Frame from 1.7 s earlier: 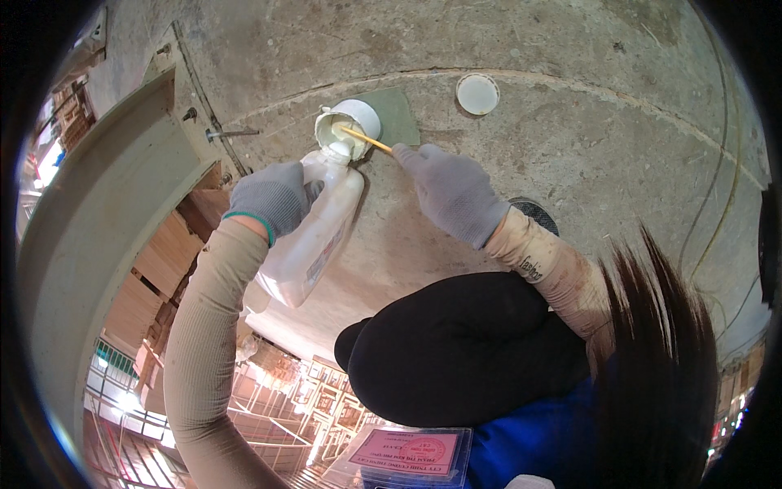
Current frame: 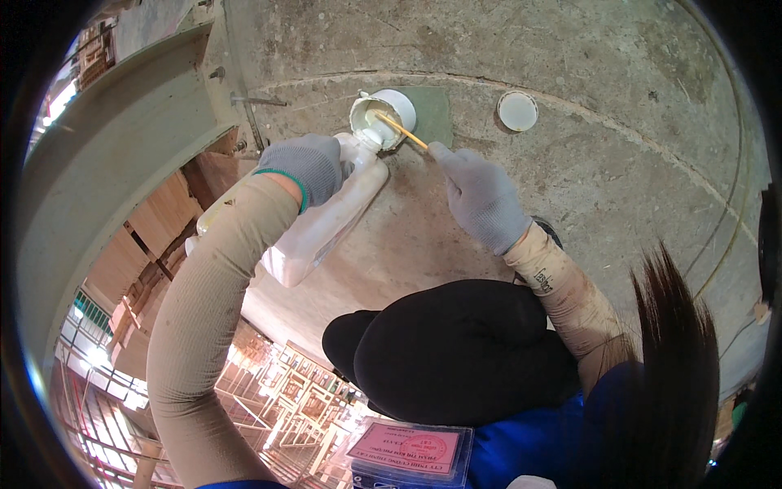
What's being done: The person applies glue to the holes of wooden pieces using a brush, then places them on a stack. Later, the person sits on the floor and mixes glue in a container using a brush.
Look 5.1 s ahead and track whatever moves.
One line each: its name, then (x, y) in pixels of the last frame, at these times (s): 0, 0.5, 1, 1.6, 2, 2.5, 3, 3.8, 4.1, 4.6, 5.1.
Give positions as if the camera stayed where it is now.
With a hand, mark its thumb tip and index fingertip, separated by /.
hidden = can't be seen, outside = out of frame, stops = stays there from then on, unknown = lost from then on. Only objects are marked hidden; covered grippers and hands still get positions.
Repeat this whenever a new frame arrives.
thin yellow-handled brush: (403, 131) (402, 134) (403, 135) (396, 139) (398, 137) (397, 139) (395, 140) stops
right hand: (452, 173)/(438, 149) (453, 174)/(436, 147) (454, 174)/(436, 148) (450, 179)/(431, 152) (448, 177)/(432, 152) (448, 179)/(431, 154) (444, 181)/(427, 156) (443, 182)/(427, 158) stops

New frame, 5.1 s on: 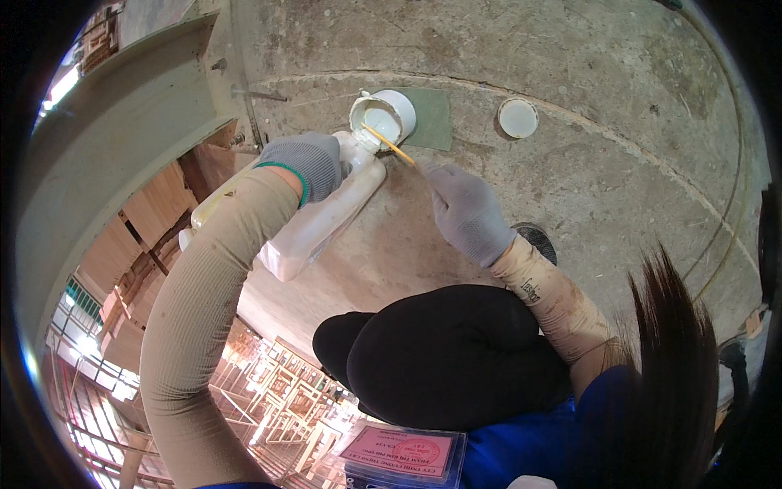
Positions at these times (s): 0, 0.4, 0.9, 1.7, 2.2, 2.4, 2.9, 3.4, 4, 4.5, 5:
white plastic jug: (325, 215) (326, 216) (327, 217) (293, 233) (292, 272) (292, 272) (290, 292) (286, 282) stops
thin yellow-handled brush: (390, 144) (386, 148) (387, 150) (400, 145) (384, 149) (382, 144) (377, 152) (356, 167) (379, 144) (382, 137) (394, 132)
left hand: (344, 170)/(320, 170) (344, 171)/(324, 172) (346, 170)/(326, 165) (273, 222)/(258, 214) (270, 295)/(266, 290) (278, 296)/(272, 293) (280, 310)/(277, 310) (250, 315)/(241, 307) (466, 208)/(475, 190) (557, 139)/(556, 122) (245, 311)/(226, 300)
right hand: (438, 188)/(424, 165) (433, 189)/(419, 168) (434, 187)/(418, 167) (447, 160)/(432, 143) (458, 147)/(439, 128) (463, 145)/(442, 125) (455, 142)/(439, 121) (449, 162)/(433, 139) (485, 130)/(452, 111) (481, 107)/(452, 102) (494, 97)/(463, 92)

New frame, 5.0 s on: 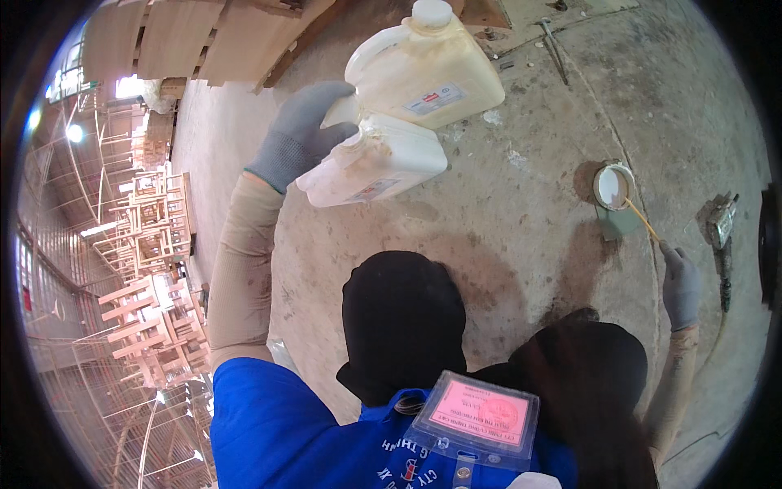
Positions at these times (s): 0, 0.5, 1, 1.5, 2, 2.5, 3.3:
thin yellow-handled brush: (643, 220) (647, 227) (563, 40) (547, 56) stops
metal pneumatic drill: (723, 235) (723, 235) (723, 235) (725, 218) (728, 233) (700, 259) (708, 308)
T-shaped metal mixing rod: (555, 51) (555, 51) (555, 51) (555, 51) (567, 46) (552, 37) (658, 149)
left hand: (354, 127)/(356, 91) (361, 151)/(370, 117) (442, 214)/(461, 170) (597, 128)/(584, 125) (581, 84)/(567, 76) (573, 74)/(564, 71) (667, 185)/(669, 193)
right hand: (672, 264)/(664, 245) (670, 271)/(665, 253) (569, 78)/(566, 66) (723, 246)/(739, 220) (724, 254)/(736, 233) (682, 282)/(681, 267) (675, 317)/(680, 300)

